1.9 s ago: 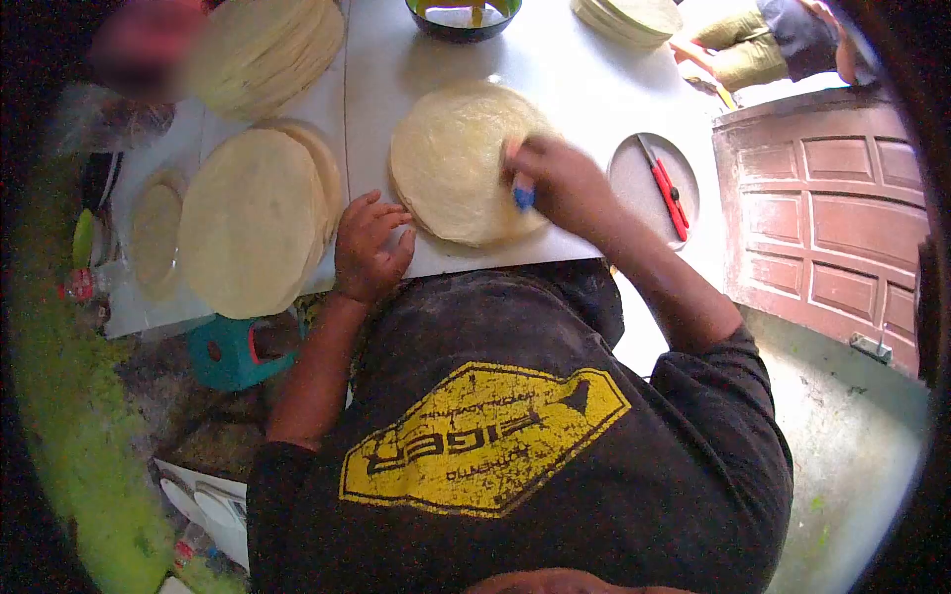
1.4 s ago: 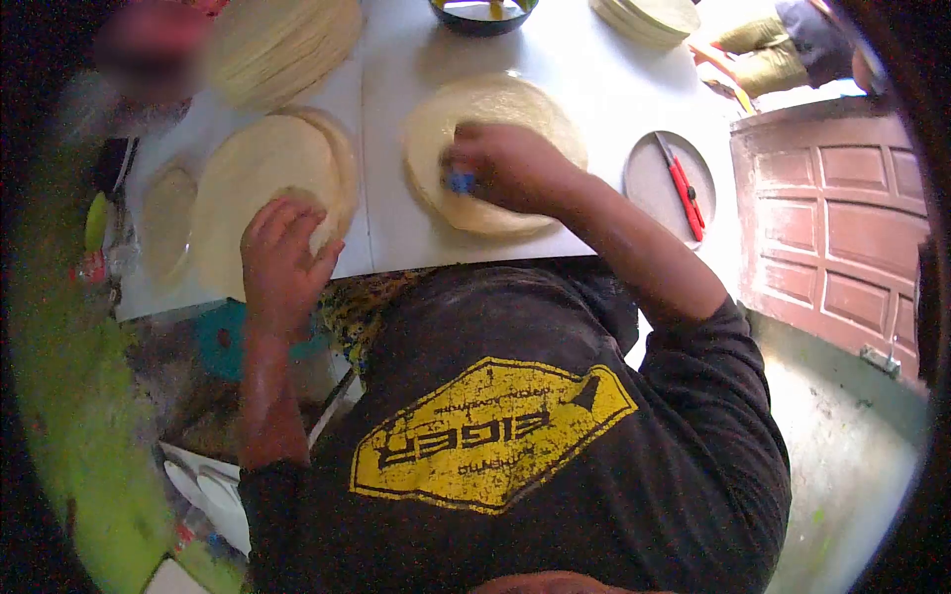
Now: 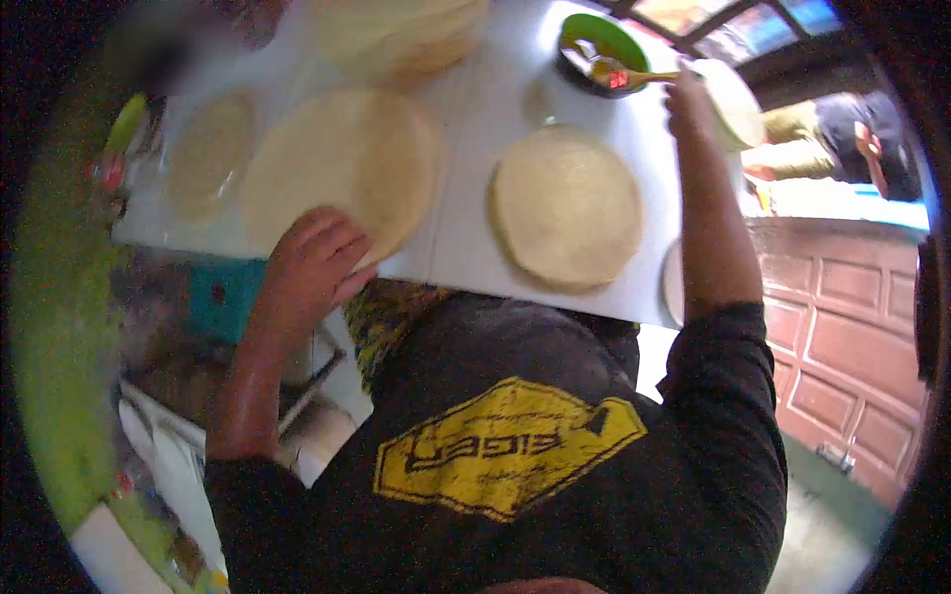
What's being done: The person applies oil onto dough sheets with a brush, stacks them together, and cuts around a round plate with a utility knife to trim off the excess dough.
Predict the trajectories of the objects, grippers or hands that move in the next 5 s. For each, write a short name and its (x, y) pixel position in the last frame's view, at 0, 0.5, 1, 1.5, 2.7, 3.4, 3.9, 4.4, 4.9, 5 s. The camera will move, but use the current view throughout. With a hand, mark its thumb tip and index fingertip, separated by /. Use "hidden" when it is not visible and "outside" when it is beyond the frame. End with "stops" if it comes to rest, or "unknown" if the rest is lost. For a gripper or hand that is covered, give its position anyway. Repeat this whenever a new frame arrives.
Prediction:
wooden brush with blue tip: (636, 77) (620, 60) stops
round dough sheet: (336, 175) (330, 179) (325, 175) (314, 166) (454, 1) (578, 173) (570, 195) (568, 201) stops
left hand: (366, 273)/(366, 244) (355, 272)/(355, 243) (346, 268)/(348, 246) (316, 251)/(313, 231) outside (547, 215)/(555, 202) (526, 256)/(542, 244) (529, 269)/(544, 256) (515, 270)/(521, 253) (517, 264)/(522, 239)
right hand: (676, 66)/(668, 81) (401, 251)/(378, 231) (392, 224)/(385, 213) (369, 201)/(364, 184) outside (630, 233)/(627, 221) (619, 266)/(617, 256) (620, 273)/(620, 264) (622, 278)/(625, 266) (621, 263)/(625, 247)

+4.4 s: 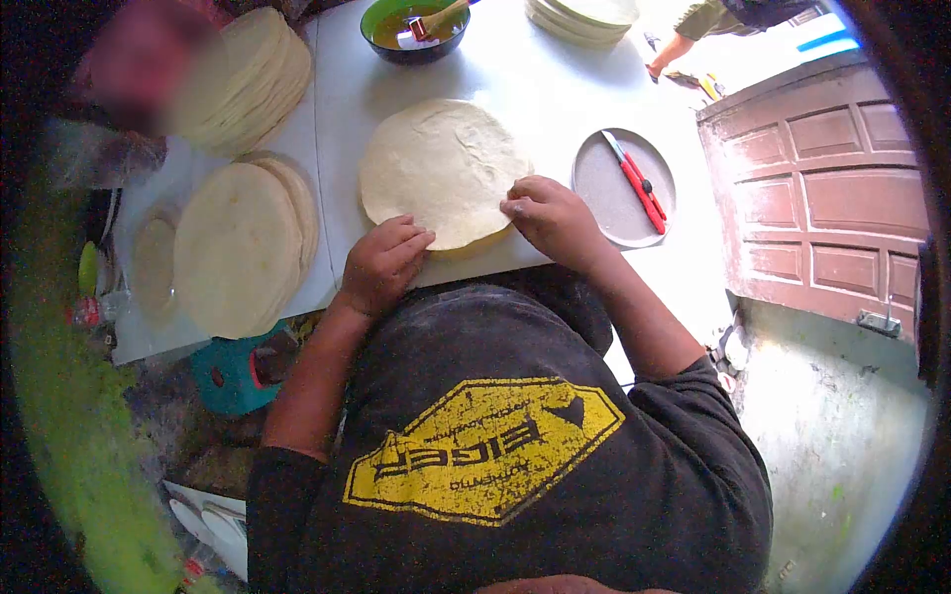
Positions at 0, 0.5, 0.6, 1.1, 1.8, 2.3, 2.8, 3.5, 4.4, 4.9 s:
red utility knife: (636, 183) (636, 183) (636, 183) (636, 183) (636, 183) (636, 183) (636, 183) (639, 173) (668, 165) (667, 175)
round gray plate: (624, 187) (624, 187) (624, 187) (624, 187) (624, 187) (624, 187) (624, 187) (624, 187) (615, 185) (534, 190)
left hand: (423, 254)/(430, 236) (411, 261)/(408, 243) (409, 255)/(403, 230) (426, 223)/(399, 165) (407, 224)/(387, 176) (417, 246)/(397, 192) (405, 241)/(369, 187) (425, 242)/(406, 182) (438, 254)/(434, 219) (453, 220)/(472, 202)
right hand: (520, 218)/(511, 209) (525, 222)/(519, 209) (518, 207)/(511, 190) (438, 165)/(439, 117) (408, 177)/(421, 125) (444, 191)/(454, 141) (467, 191)/(476, 140) (641, 180)/(646, 173) (666, 178)/(664, 171) (626, 155)/(643, 143)

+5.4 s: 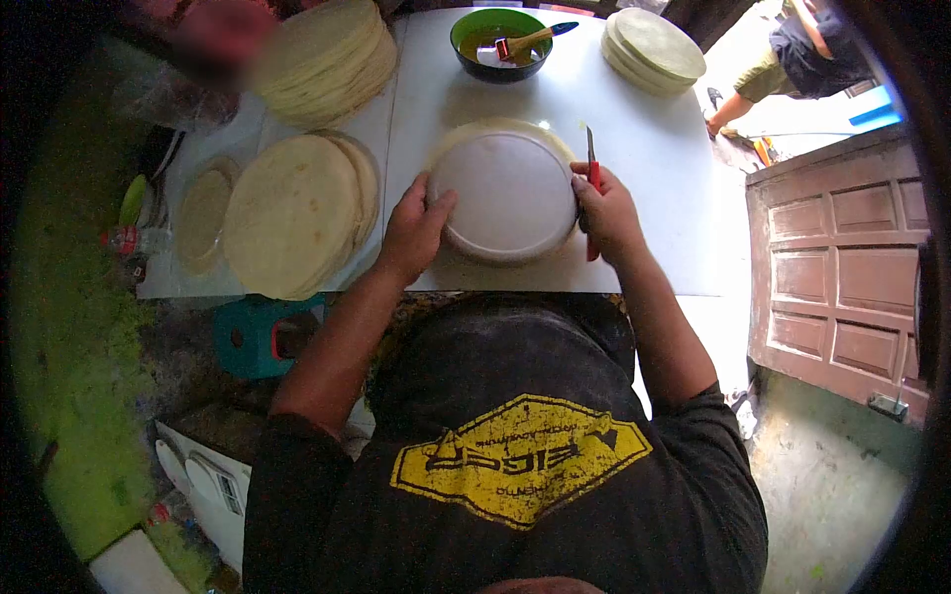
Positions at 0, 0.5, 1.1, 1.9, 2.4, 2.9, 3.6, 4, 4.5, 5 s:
red utility knife: (594, 187) (582, 164) (572, 162) (581, 166) (576, 165) (576, 120) (555, 97) (598, 183) (461, 199) hidden
left hand: (451, 193)/(445, 171) (471, 216)/(440, 163) (467, 214)/(439, 165) (469, 216)/(459, 169) (476, 211)/(504, 176) (515, 231)/(522, 180) (525, 238)/(521, 179) (545, 244)/(543, 192) (554, 259)/(542, 234) (552, 269)/(544, 247)
right hand: (575, 181)/(572, 176) (571, 170)/(576, 163) (567, 170)/(576, 164) (565, 174)/(572, 168) (562, 176)/(572, 173) (571, 98)/(558, 108) (562, 114)/(569, 86) (607, 162)/(592, 158) (499, 194)/(469, 183) (487, 250)/(470, 226)

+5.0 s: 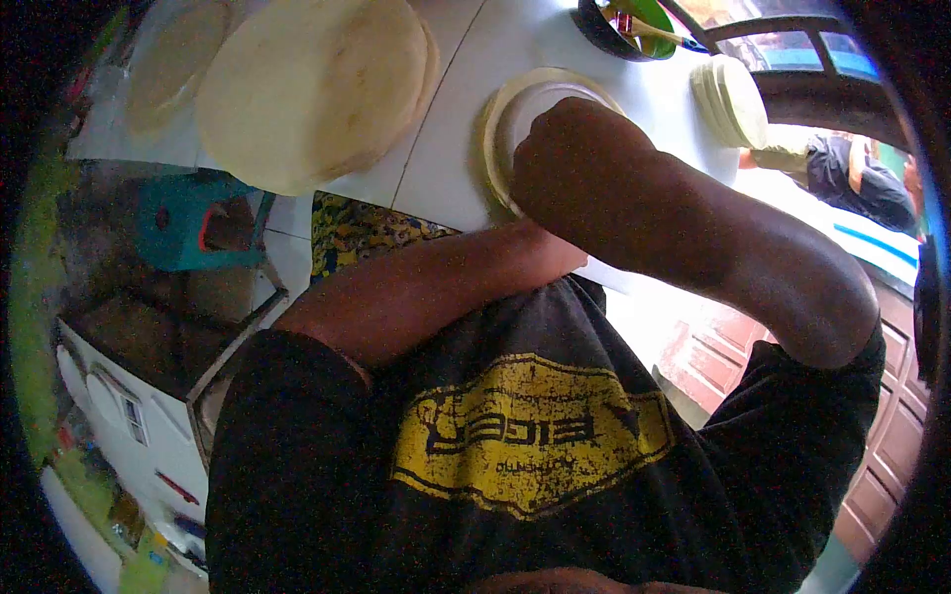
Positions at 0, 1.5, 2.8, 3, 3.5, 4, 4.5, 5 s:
red utility knife: hidden (480, 116) (596, 100) (619, 135) (623, 210) (601, 254) (581, 273) (559, 260)
left hand: (578, 249)/(574, 222) (561, 228)/(573, 200) (559, 244)/(570, 190) (563, 246)/(570, 195) (566, 199)/(580, 189) (602, 194)/(590, 177) (610, 195)/(599, 186) (594, 193)/(594, 190)
right hand: (593, 230)/(582, 195) (480, 102)/(481, 76) (613, 109)/(579, 90) (633, 154)/(608, 122) (624, 239)/(626, 201) (594, 266)/(600, 246) (578, 260)/(571, 250) (567, 241)/(546, 233)

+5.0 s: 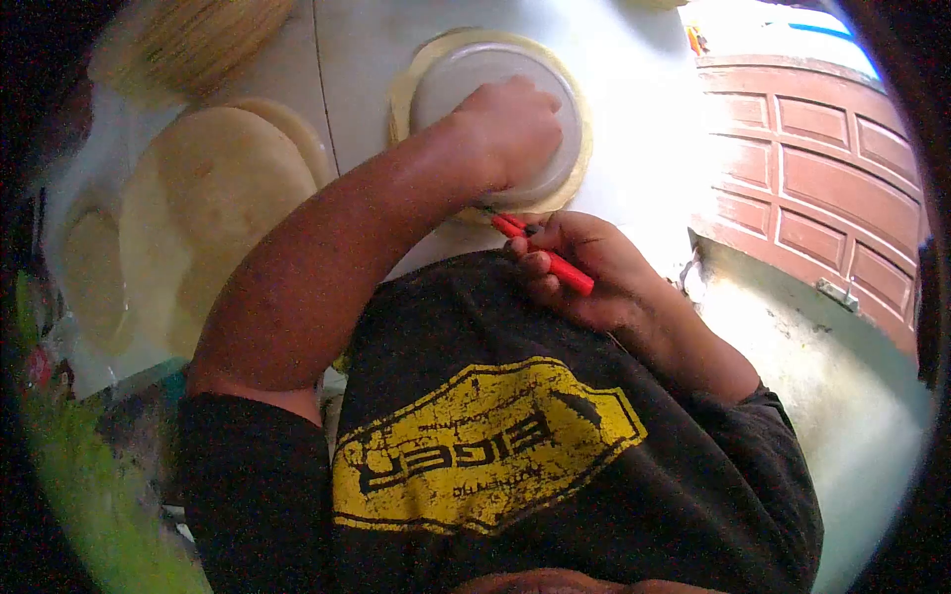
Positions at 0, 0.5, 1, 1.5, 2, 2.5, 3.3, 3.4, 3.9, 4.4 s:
red utility knife: (538, 249) (651, 218) (639, 94) (639, 94) (639, 94) (639, 94) (639, 94) (639, 94) (595, 74) (601, 89)
round gray plate: (495, 123) (495, 123) (495, 123) (495, 123) (495, 123) (495, 123) (495, 123) (495, 123) (483, 111) (519, 111)
ring of dough trimmings: hidden hidden (554, 87) (513, 46) (785, 246) (682, 240) (628, 228) stops
left hand: (543, 145)/(542, 137) (508, 120)/(522, 118) (540, 154)/(539, 128) (543, 158)/(536, 132) (433, 237)/(377, 165) (440, 117)/(389, 68) (473, 118)/(418, 72) (473, 114)/(418, 69) (461, 107)/(419, 73) (500, 115)/(432, 66)
right hand: (536, 234)/(512, 229) (671, 222)/(636, 179) (567, 98)/(580, 91) (554, 91)/(555, 83) (888, 280)/(886, 237) (711, 262)/(702, 253) (678, 232)/(680, 224) (672, 199)/(681, 185) (588, 85)/(588, 78) (588, 109)/(592, 101)

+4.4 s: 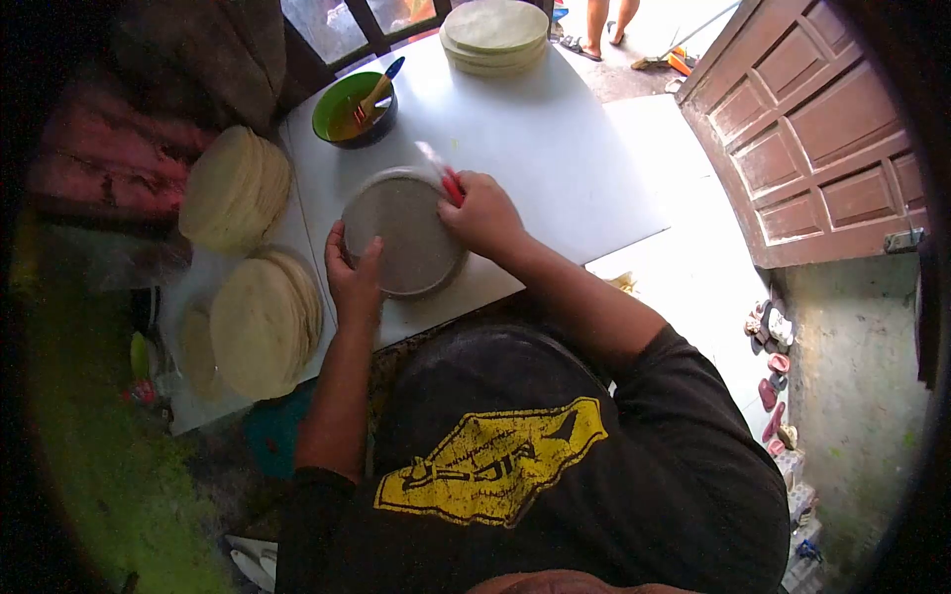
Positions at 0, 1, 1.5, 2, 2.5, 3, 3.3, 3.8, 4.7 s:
round dough sheet: hidden (411, 235) (411, 235) (408, 237) (410, 237) (379, 149) (471, 17) (486, 29) (462, 31)
stack of oiled dough sheets: (412, 239) (412, 239) (412, 239) (407, 240) (410, 239) (379, 146) (471, 13) (486, 26) (463, 35)
red utility knife: (452, 186) (581, 260) (577, 186) (589, 192) (589, 192) (589, 192) (589, 192) (589, 192) hidden
round gray plate: (403, 232) (580, 198) stops
left hand: (381, 241)/(348, 224) (442, 289)/(433, 242) (417, 285)/(396, 242) (410, 292)/(389, 253) (390, 296)/(373, 267) (319, 220)/(348, 194) (438, 27)/(436, 28) (458, 28)/(454, 29) (278, 379)/(261, 344)
right hand: (446, 207)/(463, 196) (590, 267)/(591, 253) (578, 195)/(583, 171) (411, 201)/(431, 180) (415, 200)/(424, 196) (377, 101)/(378, 90) outside (509, 3)/(515, 14) (315, 260)/(287, 253)

